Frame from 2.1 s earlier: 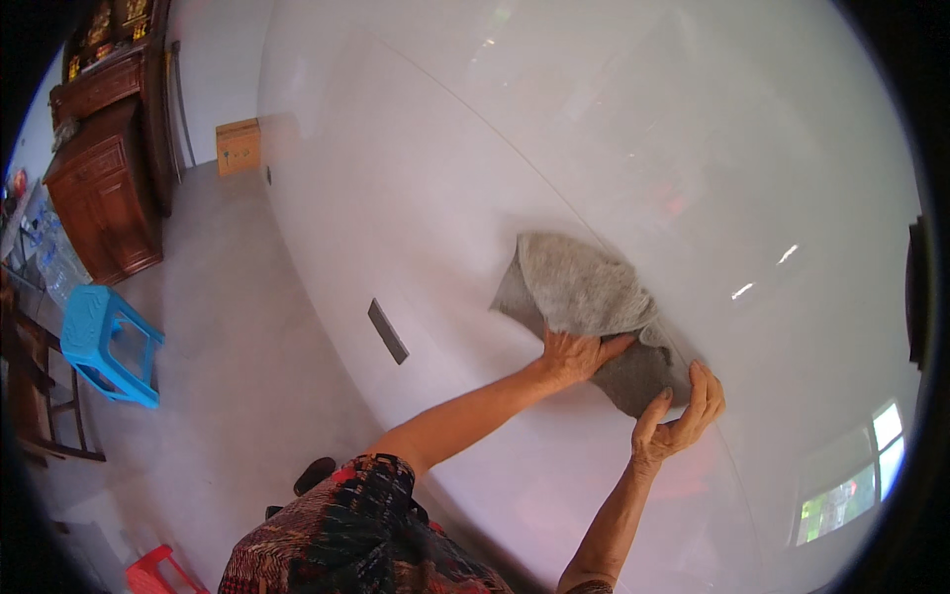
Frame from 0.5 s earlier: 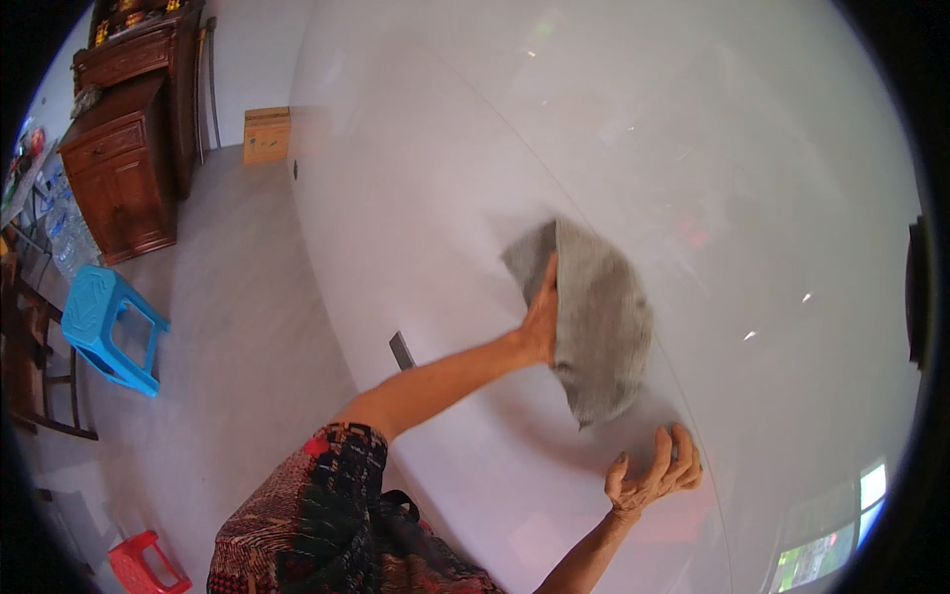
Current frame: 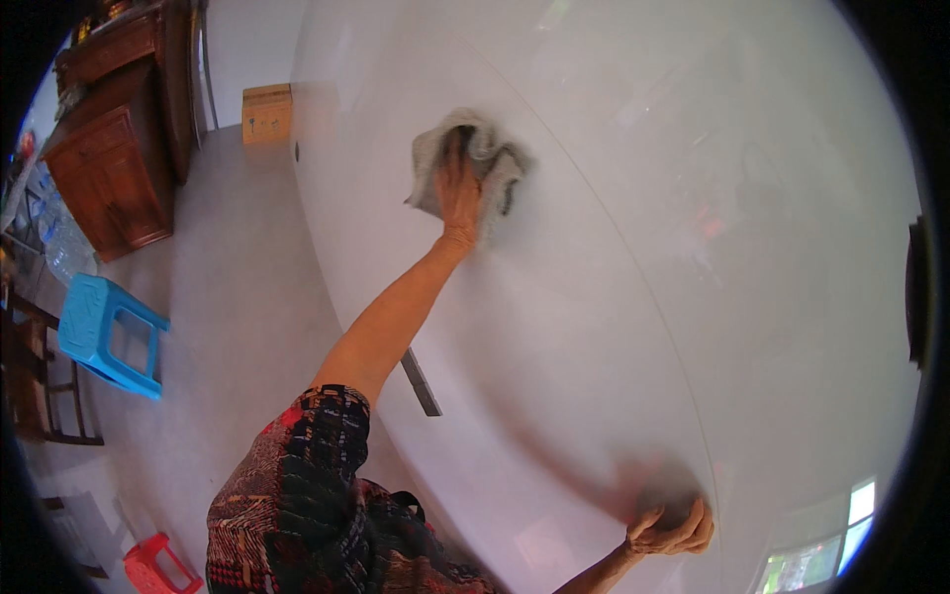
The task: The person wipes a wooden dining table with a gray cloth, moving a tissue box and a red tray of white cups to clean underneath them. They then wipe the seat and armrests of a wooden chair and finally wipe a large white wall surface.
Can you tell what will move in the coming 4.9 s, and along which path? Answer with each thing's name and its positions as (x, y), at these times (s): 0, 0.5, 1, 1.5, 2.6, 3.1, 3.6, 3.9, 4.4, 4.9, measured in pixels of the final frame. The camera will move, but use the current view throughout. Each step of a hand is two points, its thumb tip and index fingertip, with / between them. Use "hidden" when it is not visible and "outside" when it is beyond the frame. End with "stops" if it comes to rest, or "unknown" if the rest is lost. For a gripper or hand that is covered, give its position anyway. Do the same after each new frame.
gray cloth: (469, 166) (464, 229) (608, 345) (630, 106) (462, 237) (603, 430) (575, 212) (518, 116) (425, 12) (576, 167)
left hand: (501, 171)/(465, 135) (434, 221)/(445, 191) (623, 399)/(642, 342) (667, 137)/(649, 59) (532, 208)/(481, 191) (614, 478)/(631, 409) (590, 225)/(616, 180) (548, 126)/(541, 96) (477, 14)/(440, 1) (618, 216)/(607, 196)
right hand: (666, 506)/(701, 498) (693, 492)/(725, 478) (695, 383)/(730, 358) (704, 437)/(740, 419) (718, 491)/(744, 496) (713, 497)/(728, 503) (733, 421)/(759, 413) (694, 281)/(725, 276) (697, 210)/(737, 224) (656, 305)/(698, 295)

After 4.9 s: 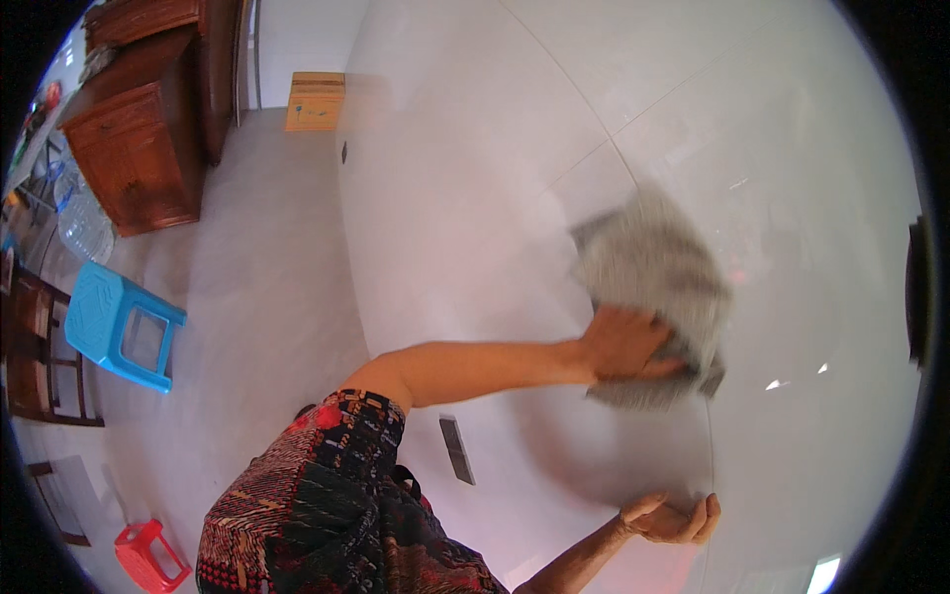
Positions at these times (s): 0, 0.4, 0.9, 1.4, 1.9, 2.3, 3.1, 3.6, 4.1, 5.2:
gray cloth: (650, 290) (636, 382) (594, 89) (439, 106) (538, 299) (543, 421) (602, 41) (652, 35) (688, 174) (642, 36)
left hand: (677, 371)/(673, 329) (642, 407)/(650, 371) (622, 99)/(597, 68) (487, 104)/(465, 82) (571, 353)/(567, 309) (565, 449)/(576, 423) (642, 41)/(597, 6) (708, 68)/(661, 9) (730, 245)/(726, 202) (678, 63)/outside
right hand: (674, 495)/(711, 501) (662, 466)/(690, 471) (712, 461)/(746, 465) (709, 430)/(740, 448) (677, 447)/(696, 443) (650, 472)/(657, 463) (673, 441)/(682, 432) (670, 372)/(693, 358) (700, 257)/(727, 227) (662, 458)/(690, 467)

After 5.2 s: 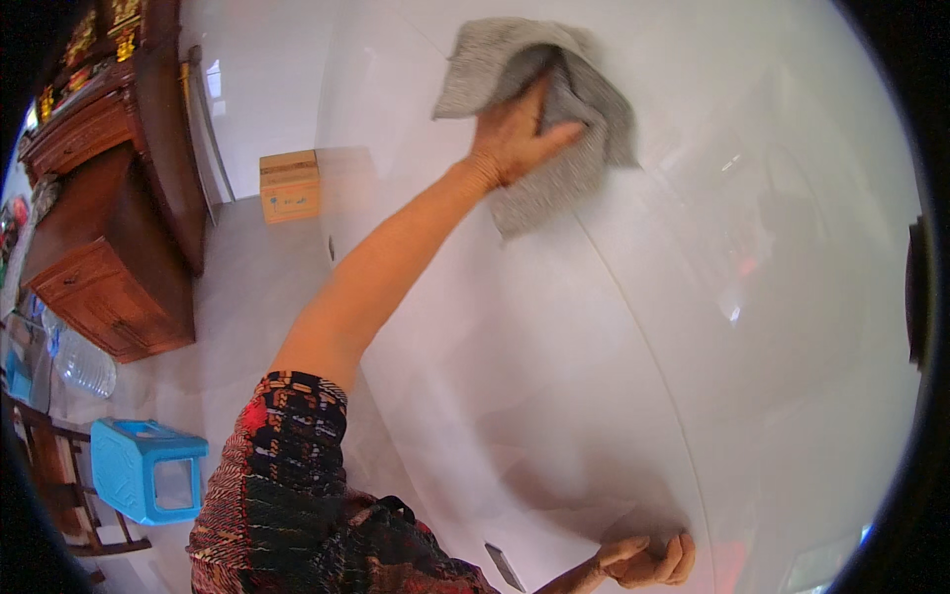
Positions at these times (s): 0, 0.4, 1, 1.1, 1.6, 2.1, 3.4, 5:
gray cloth: (540, 113) (460, 75) (651, 208) (639, 273) (568, 208) (519, 107) (622, 226) (506, 255)
left hand: (584, 131)/(547, 57) (475, 81)/(472, 44) (689, 296)/(683, 236) (660, 322)/(672, 265) (592, 255)/(607, 198) (553, 128)/(527, 71) (684, 274)/(665, 245) (565, 264)/(540, 237)
right hand: (649, 539)/(682, 538) (638, 538)/(673, 538) (632, 427)/(658, 406) (641, 417)/(667, 394) (655, 490)/(687, 475) (676, 579)/(714, 573) (756, 257)/(757, 245) (640, 53)/(644, 59)

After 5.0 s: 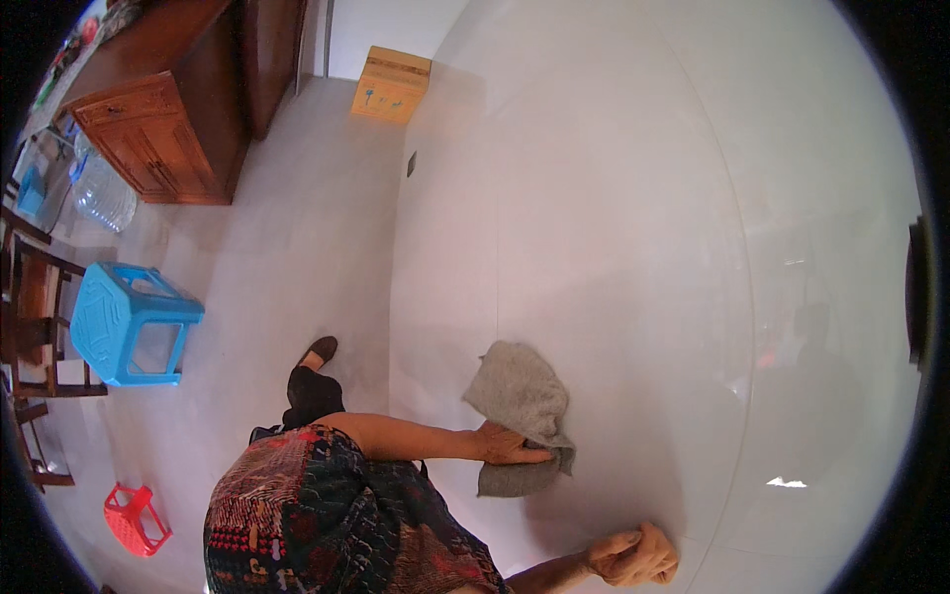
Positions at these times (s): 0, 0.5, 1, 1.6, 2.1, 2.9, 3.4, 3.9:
gray cloth: (520, 410) (487, 319) (462, 254) (438, 339) (502, 352) outside (499, 60) (591, 125)
left hand: (544, 455)/(551, 415) (503, 333)/(483, 298) (480, 268)/(477, 239) (463, 345)/(448, 336) (526, 348)/(503, 329) outside (520, 67)/(506, 48) (629, 141)/(597, 99)
right hand: (639, 537)/(648, 527) outside/(567, 583) outside outside (602, 512)/(604, 502) (752, 262)/(728, 282) (640, 436)/(632, 446) (605, 529)/(614, 521)

